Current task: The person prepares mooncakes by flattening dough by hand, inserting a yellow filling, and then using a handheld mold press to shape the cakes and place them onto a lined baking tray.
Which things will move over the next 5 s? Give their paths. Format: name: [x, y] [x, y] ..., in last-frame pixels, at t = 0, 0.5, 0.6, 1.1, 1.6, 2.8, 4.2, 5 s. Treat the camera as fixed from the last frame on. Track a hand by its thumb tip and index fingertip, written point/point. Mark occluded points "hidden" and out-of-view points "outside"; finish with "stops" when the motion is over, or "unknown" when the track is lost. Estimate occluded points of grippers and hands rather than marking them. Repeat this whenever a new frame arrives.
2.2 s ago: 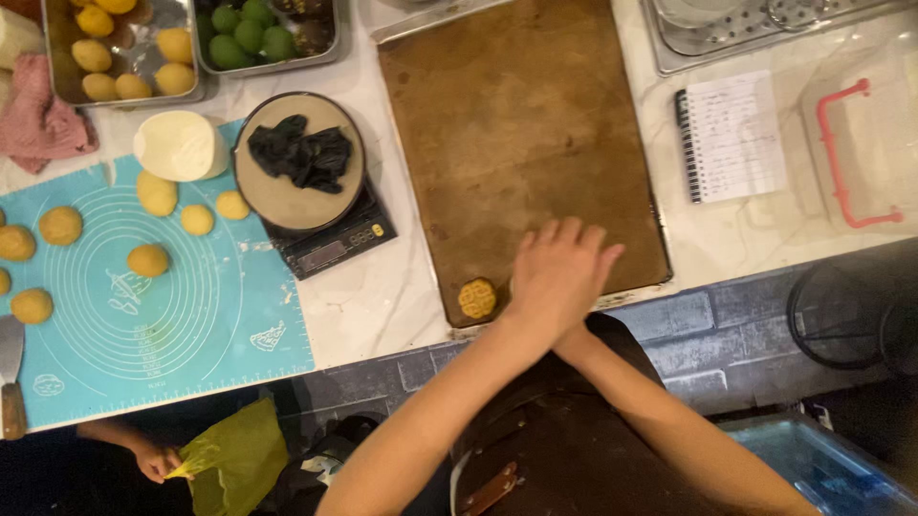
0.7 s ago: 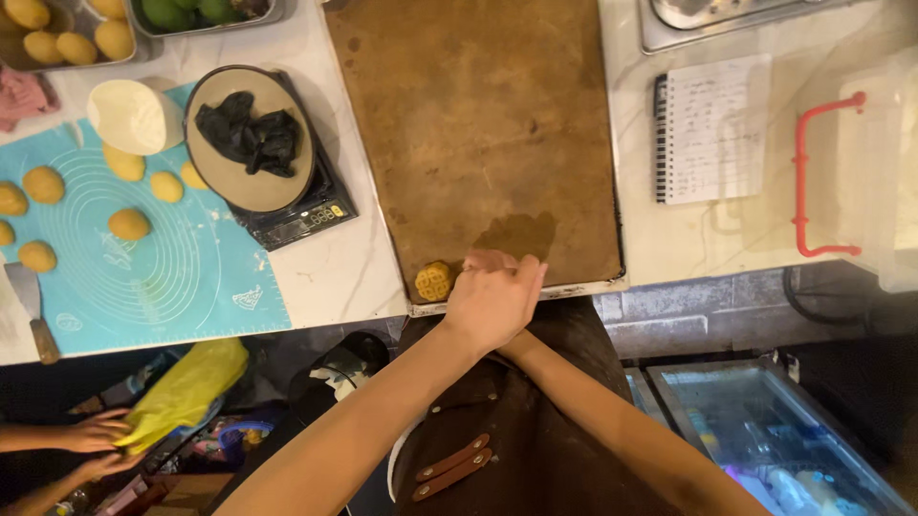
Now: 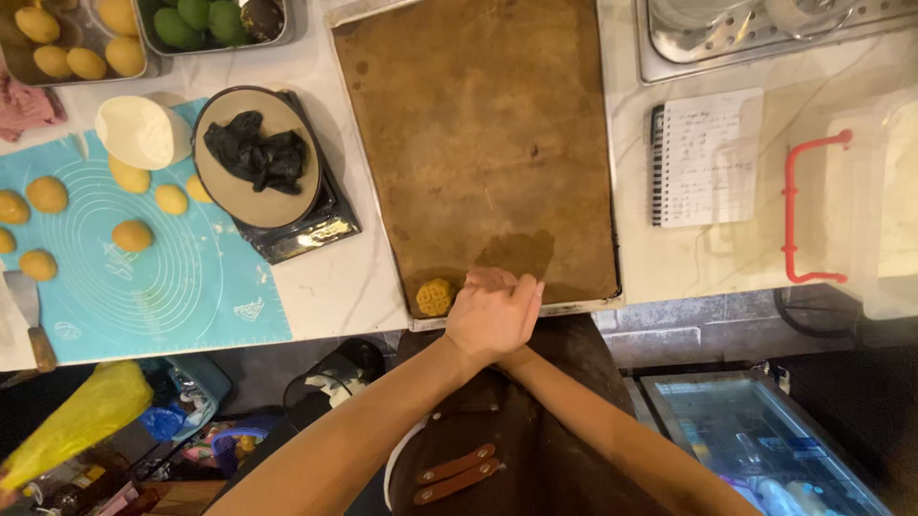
white mooncake mold press: hidden hidden hidden hidden hidden [478, 370] [476, 372] [330, 450]
left hand: [538, 288]/[521, 295] [549, 284]/[525, 291] [549, 286]/[527, 295] [544, 285]/[528, 291] [550, 322]/[521, 317] [475, 374]/[494, 346] [477, 361]/[493, 353] [315, 473]/[343, 423]
right hand: [526, 281]/[499, 287] [529, 283]/[505, 295] [519, 282]/[496, 288] [528, 279]/[502, 291] [465, 305]/[472, 281] [550, 404]/[572, 365] [537, 396]/[562, 358] [524, 383]/[554, 341]

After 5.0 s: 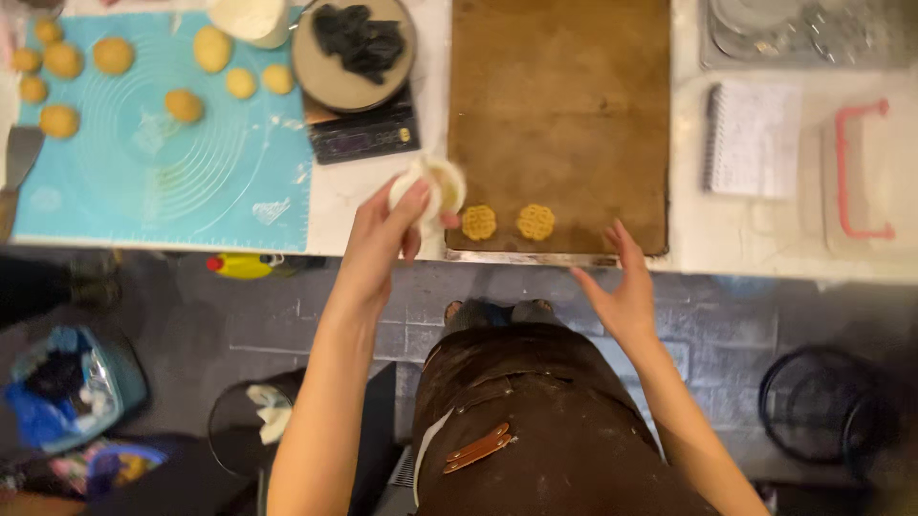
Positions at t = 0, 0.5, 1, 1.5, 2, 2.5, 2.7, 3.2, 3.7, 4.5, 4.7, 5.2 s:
white mooncake mold press: [429, 192] [372, 393] [134, 456] [152, 419] [190, 387] [210, 376] [209, 377] [184, 394] [170, 396] [120, 400] [75, 422] [108, 379]
left hand: [420, 191]/[441, 185] [387, 388]/[378, 380] [182, 462]/[148, 442] [157, 426]/[125, 423] [198, 397]/[155, 393] [202, 396]/[163, 391] [202, 398]/[161, 393] [188, 414]/[146, 411] [176, 430]/[127, 423] [118, 412]/[81, 411] [85, 415]/[49, 418] [106, 389]/[71, 388]
right hand: [575, 268]/[619, 217] [441, 356]/[425, 334] [208, 389]/[218, 389] [172, 393]/[185, 392] [219, 365]/[223, 363] [249, 349]/[255, 351] [246, 351]/[254, 352] [215, 366]/[222, 368] [214, 366]/[211, 367] [154, 379]/[153, 380] [108, 397]/[110, 400] [145, 357]/[145, 359]

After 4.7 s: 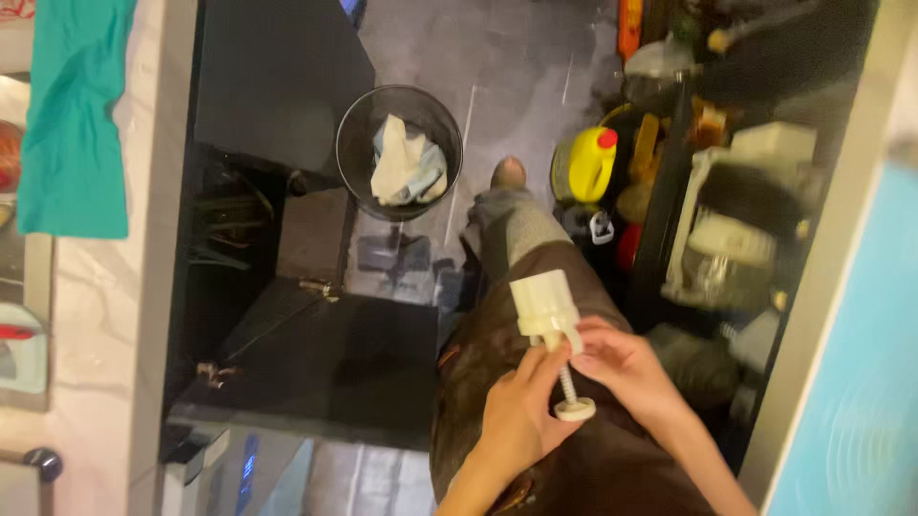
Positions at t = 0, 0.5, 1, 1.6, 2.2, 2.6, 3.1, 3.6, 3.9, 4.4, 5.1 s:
white mooncake mold press: [551, 330] [605, 359] [625, 367] [634, 364] [646, 407] [679, 422] [717, 455] outside outside outside outside
left hand: [599, 423]/[582, 354] [638, 452]/[626, 379] [616, 432]/[636, 378] [626, 453]/[635, 403] [640, 497]/[657, 439] outside/[696, 464] outside/[732, 511] outside outside outside outside
right hand: [587, 372]/[577, 361] [635, 397]/[622, 379] [655, 393]/[639, 378] [667, 412]/[653, 408] [681, 443]/[663, 424] [714, 470]/[693, 445] [753, 513]/[732, 491] outside outside outside outside

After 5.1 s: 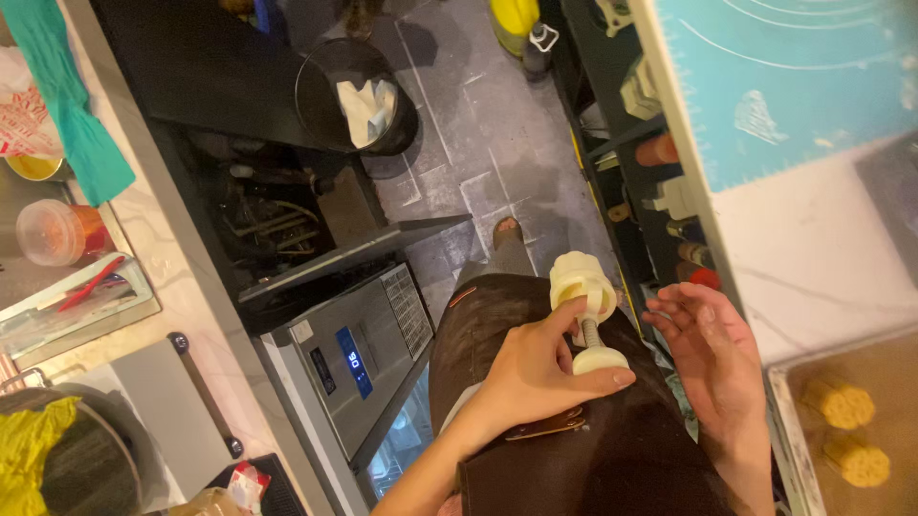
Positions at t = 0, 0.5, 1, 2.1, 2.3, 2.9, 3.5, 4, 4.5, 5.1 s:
white mooncake mold press: [585, 304] [486, 255] [457, 247] outside outside outside stops
golden dough ball: [863, 51] [863, 51] [863, 51] [863, 51] [863, 51] [863, 51] [888, 66] [822, 143] [820, 171] [817, 205]
left hand: [623, 382]/[592, 307] [494, 290]/[482, 240] [449, 260]/[449, 233] outside outside outside outside [883, 148]/outside outside [866, 216]/outside
right hand: [706, 309]/[681, 289] [582, 259]/[563, 251] [530, 259]/[515, 253] outside outside outside outside outside outside outside

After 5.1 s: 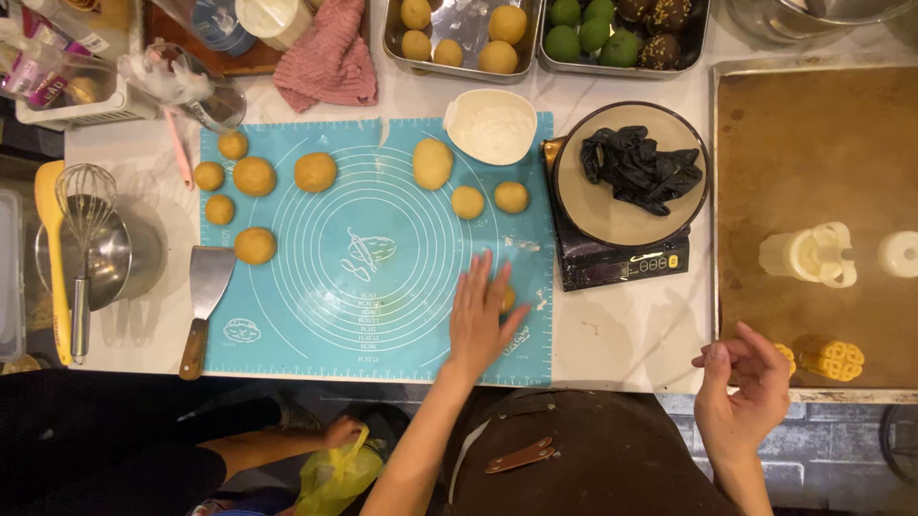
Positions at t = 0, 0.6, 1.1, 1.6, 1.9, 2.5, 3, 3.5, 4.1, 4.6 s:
golden dough ball: [506, 300] hidden hidden [498, 268] [502, 253] hidden hidden [519, 331] [515, 270] hidden
black digital kitchen scale: [621, 254] [621, 254] [621, 254] [621, 254] [621, 254] [621, 254] [621, 254] [611, 251] [598, 252] [625, 237]
left hand: [524, 309]/[502, 268] [515, 265]/[459, 236] [551, 273]/[491, 231] [500, 296]/[467, 257] [507, 279]/[494, 235] [569, 247]/[524, 206] [571, 252]/[527, 206] [520, 347]/[492, 302] [525, 299]/[510, 253] [584, 288]/[538, 237]
right hand: [718, 348]/[745, 329] [722, 338]/[746, 321] [732, 336]/[748, 314] [721, 332]/[733, 310] [711, 334]/[722, 313] [729, 341]/[742, 323] [648, 285]/[648, 267] [543, 220]/[555, 216] [564, 218]/[556, 185] [680, 284]/[685, 238]

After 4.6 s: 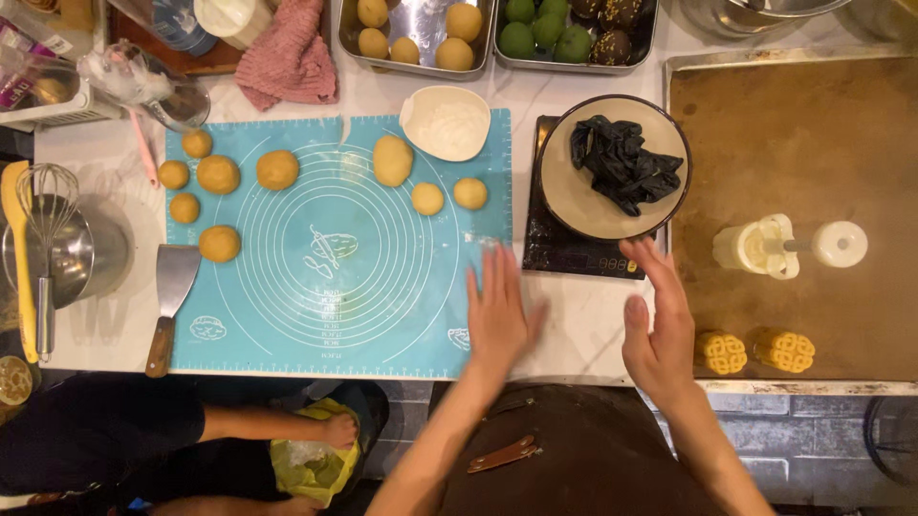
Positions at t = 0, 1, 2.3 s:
left hand: [549, 295]/[503, 244] [544, 269]/[499, 205] [515, 305]/[477, 249]
right hand: [630, 293]/[635, 248] [637, 322]/[630, 277] [665, 337]/[649, 308]

